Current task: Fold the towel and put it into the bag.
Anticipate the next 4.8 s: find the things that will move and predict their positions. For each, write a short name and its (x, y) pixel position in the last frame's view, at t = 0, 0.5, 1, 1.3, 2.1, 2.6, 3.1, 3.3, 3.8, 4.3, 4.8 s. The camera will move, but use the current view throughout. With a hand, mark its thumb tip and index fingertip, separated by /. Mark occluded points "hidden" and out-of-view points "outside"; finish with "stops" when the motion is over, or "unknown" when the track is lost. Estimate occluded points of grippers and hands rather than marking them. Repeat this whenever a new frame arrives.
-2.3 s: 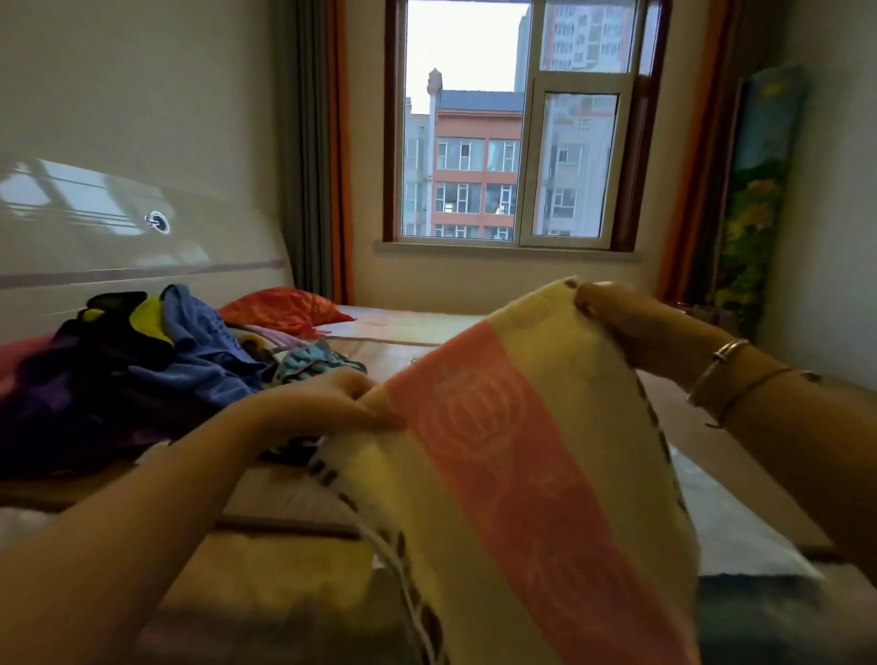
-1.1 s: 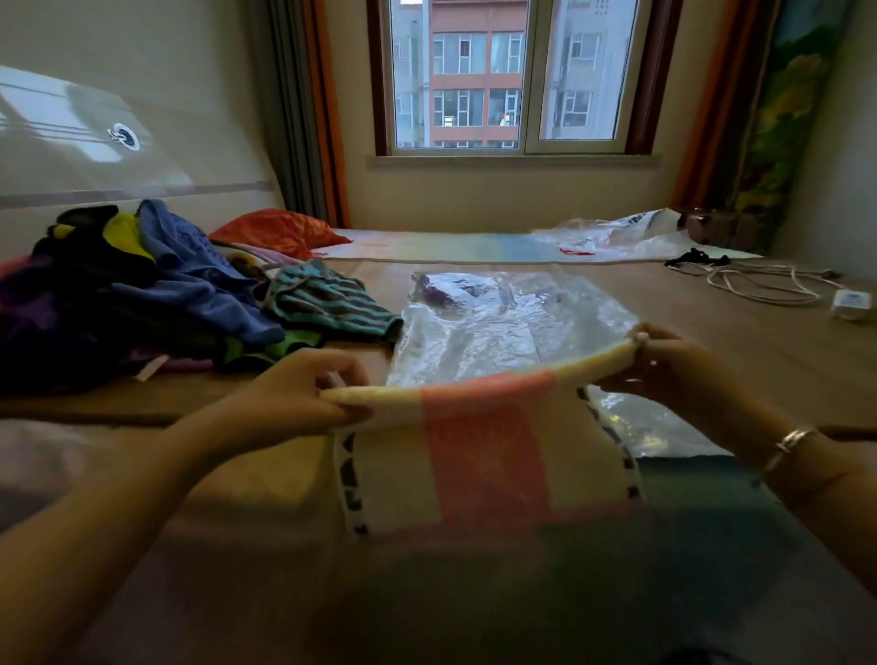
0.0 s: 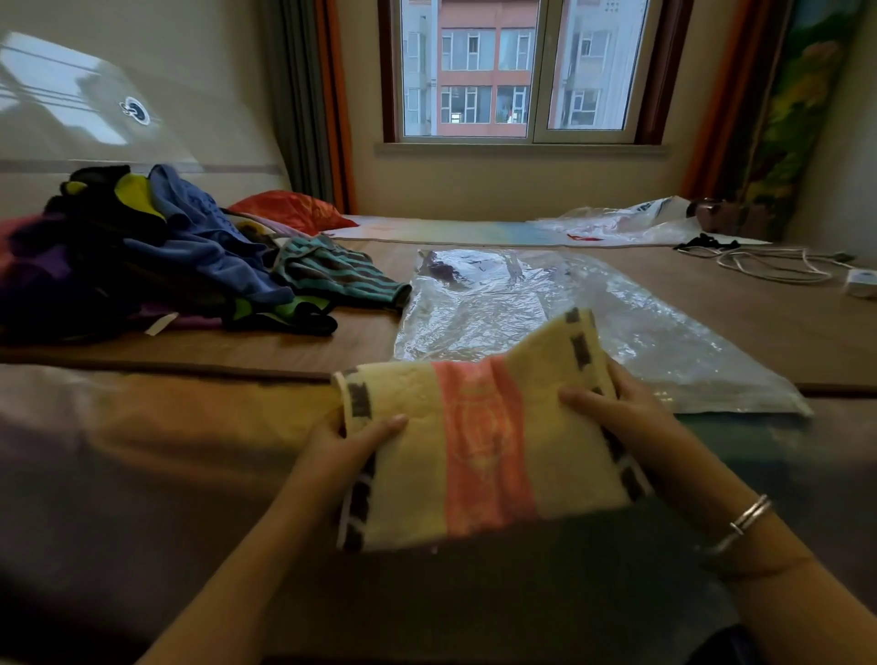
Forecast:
cream towel with pink stripe: (482, 441) (455, 425) (485, 435) (518, 441) (559, 444) (530, 436) (558, 440) (574, 471) (608, 452) (621, 444) (632, 322)
large clear plastic bag: (569, 322) (569, 322) (569, 322) (569, 322) (569, 322) (569, 322) (569, 322) (569, 322) (569, 322) (597, 320) (553, 310)
left hand: (400, 415)/(392, 412) (445, 382)/(454, 413) (486, 387)/(468, 363) (454, 369)/(466, 372) (569, 369)/(530, 397) (543, 320)/(524, 335) (593, 313)/(570, 331) (636, 343)/(603, 352) (509, 397)/(502, 373) (496, 382)/(498, 376) (478, 282)/(471, 275)
right hand: (557, 384)/(569, 362) (448, 415)/(436, 346) (503, 407)/(464, 380) (584, 361)/(538, 364) (556, 439)/(576, 378) (602, 384)/(597, 420) (625, 396)/(647, 352) (580, 451)/(578, 364) (620, 433)/(626, 418) (647, 416)/(647, 410) (661, 273)/(640, 272)

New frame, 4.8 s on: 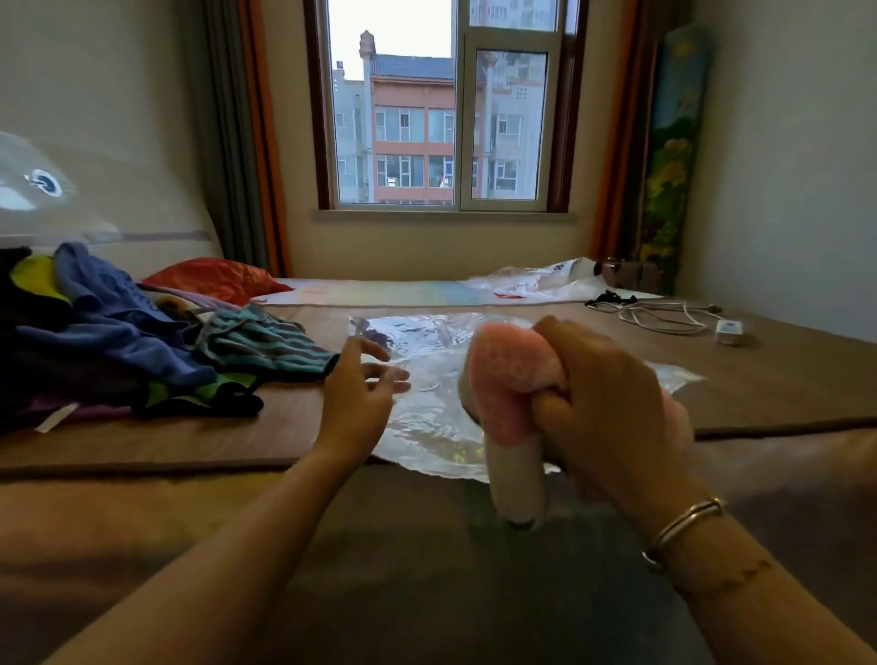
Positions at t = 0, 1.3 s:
large clear plastic bag: (459, 391) (426, 337)
left hand: (397, 362)/(390, 355) (372, 387)/(368, 383)

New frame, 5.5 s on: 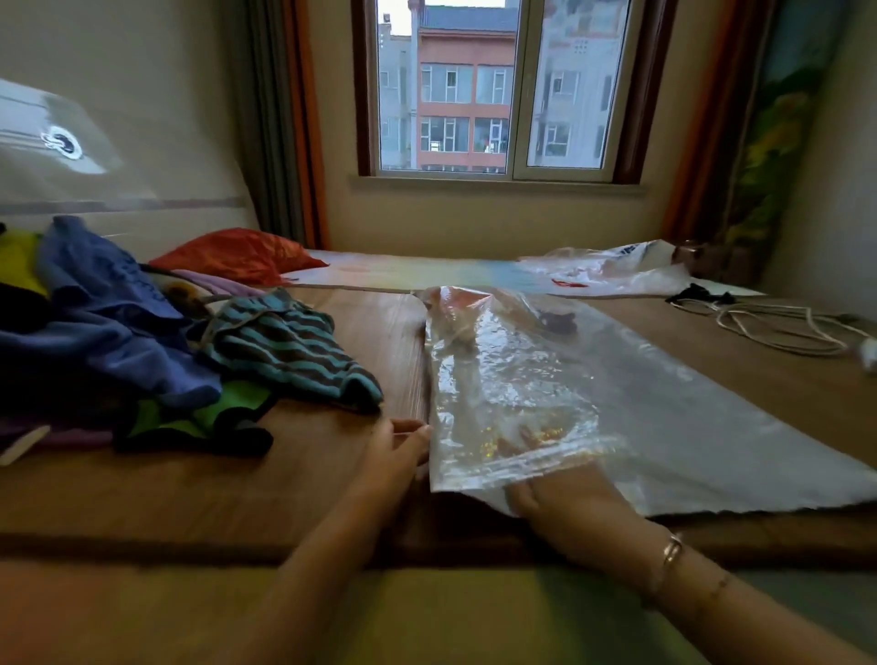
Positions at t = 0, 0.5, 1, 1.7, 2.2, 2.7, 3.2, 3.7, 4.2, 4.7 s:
teal and brown striped towel: (288, 348) (288, 348) (288, 348) (270, 398) (353, 478) (420, 484) (361, 453) (307, 447) (333, 498) (334, 545)
large clear plastic bag: (589, 411) (571, 432) (614, 432) stops
left hand: (428, 426)/(428, 426) (299, 501)/(307, 485) (210, 474)/(220, 449) (222, 480)/(221, 443) (290, 575)/(309, 495) (197, 552)/(225, 529) outside outside (86, 393)/(122, 378) (35, 573)/(50, 577)
right hand: (503, 481)/(506, 472) (417, 533)/(429, 528) (294, 421)/(295, 411) (295, 412)/(306, 438) (480, 564)/(476, 537) (620, 482)/(617, 469) (676, 377)/(653, 370) (620, 151)/(606, 150) (496, 348)/(480, 330) (517, 530)/(520, 559)

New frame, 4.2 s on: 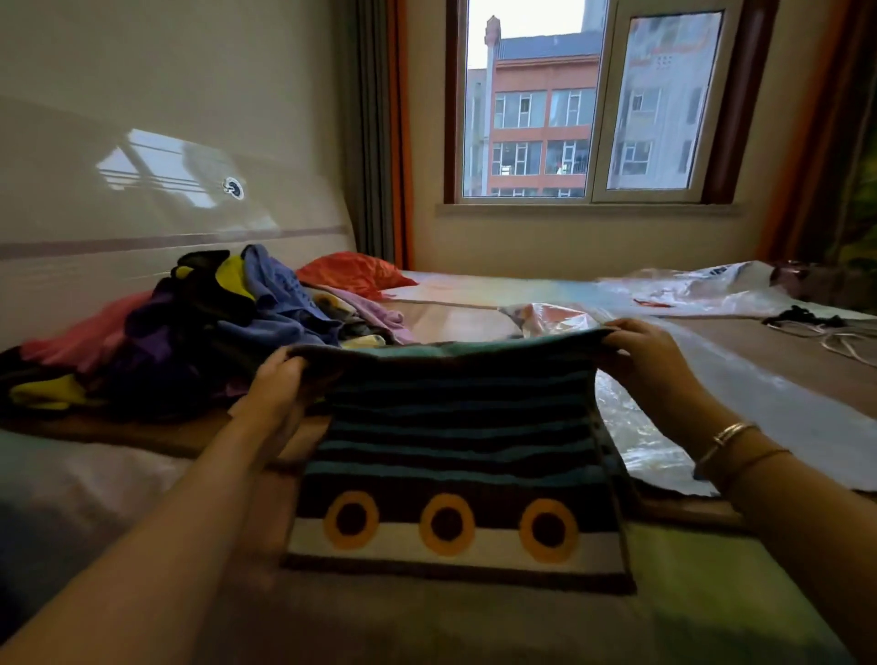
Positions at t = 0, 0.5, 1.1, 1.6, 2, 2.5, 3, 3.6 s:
teal and brown striped towel: (459, 459) (461, 499) (462, 494) (542, 504) (541, 501) (742, 481) (658, 512) (779, 612)
left hand: (317, 361)/(331, 354) (286, 475)/(291, 480) (350, 478)/(332, 474) (536, 474)/(534, 465) (592, 466)/(588, 497) (607, 378)/(660, 378) (632, 465)/(623, 456) (758, 500)/(800, 488)
right hand: (601, 344)/(589, 329) (619, 483)/(621, 505) (578, 482)/(589, 485) (585, 492)/(567, 493) (585, 483)/(560, 486) (769, 516)/(747, 453) (719, 652)/(664, 556) (855, 579)/(842, 535)

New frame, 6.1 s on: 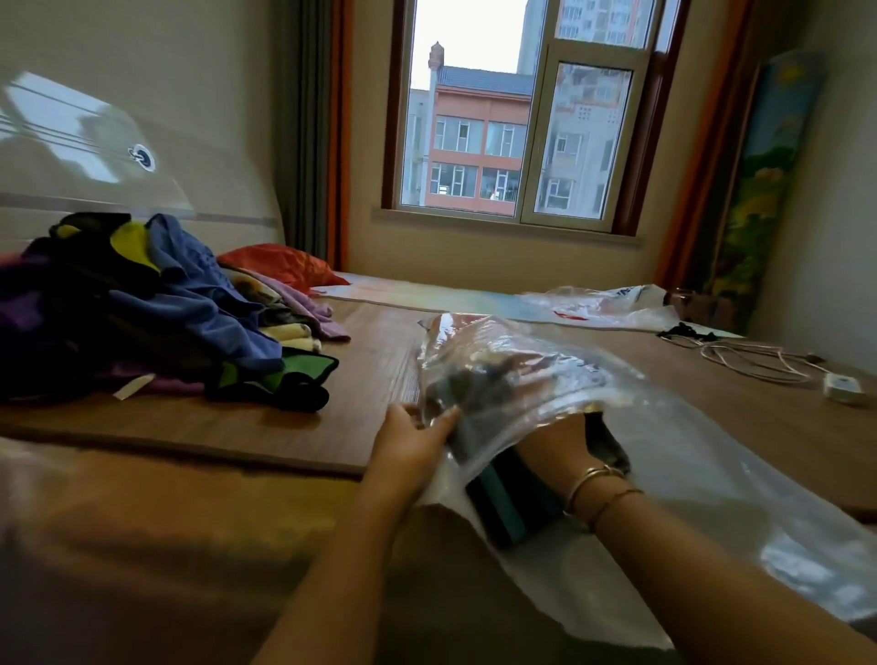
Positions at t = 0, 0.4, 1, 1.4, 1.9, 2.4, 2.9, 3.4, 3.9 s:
teal and brown striped towel: hidden (512, 426) (480, 377) (462, 351) (450, 352) (417, 345) (438, 341) (471, 339) (471, 339)
large clear plastic bag: (630, 459) (591, 444) (550, 407) (528, 404) (519, 409) (498, 407) (500, 400) (555, 406) (555, 406)
left hand: (463, 409)/(434, 407) (471, 448)/(444, 464) (448, 422)/(439, 437) (425, 411)/(428, 412) (416, 424)/(422, 424) (400, 415)/(405, 418) (387, 389)/(393, 404) (386, 395)/(388, 397) (374, 438)/(375, 439)

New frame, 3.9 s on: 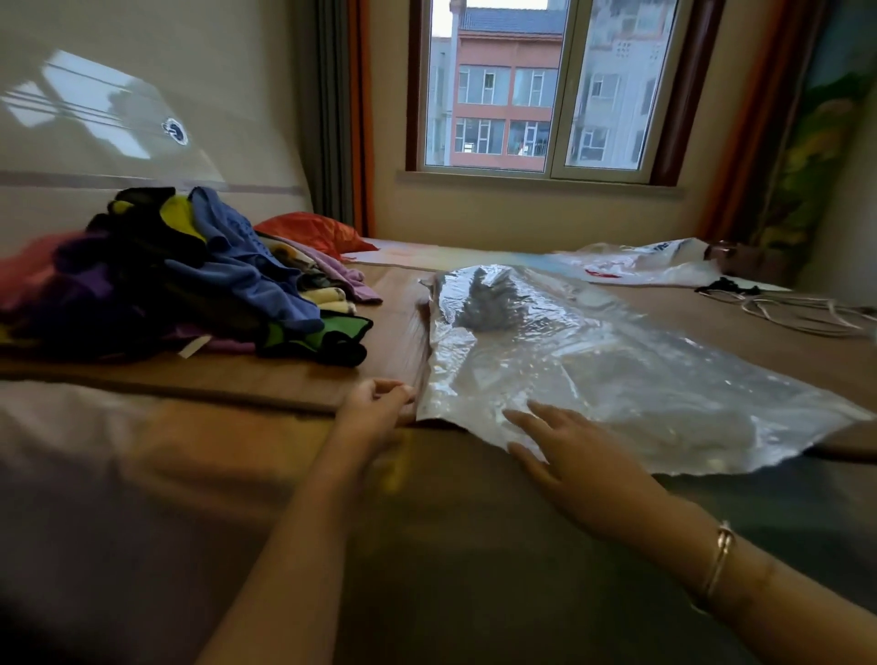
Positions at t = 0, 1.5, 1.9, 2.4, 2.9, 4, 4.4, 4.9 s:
green and dark gray towel: (318, 339) (330, 353) (351, 377) (370, 402) (406, 402) (402, 325) (394, 415) (397, 430)
left hand: (410, 386)/(410, 388) (319, 406)/(308, 382) (344, 391)/(323, 374) (307, 397)/(271, 372) (375, 365)/(377, 364) (237, 233)/(270, 211) (307, 272)/(305, 240) (308, 302)/(311, 295)
right hand: (507, 441)/(500, 398) (443, 364)/(421, 354) (460, 406)/(446, 397) (465, 383)/(465, 405) (452, 367)/(439, 366) (509, 215)/(504, 218) (483, 203)/(471, 194) (448, 297)/(439, 283)

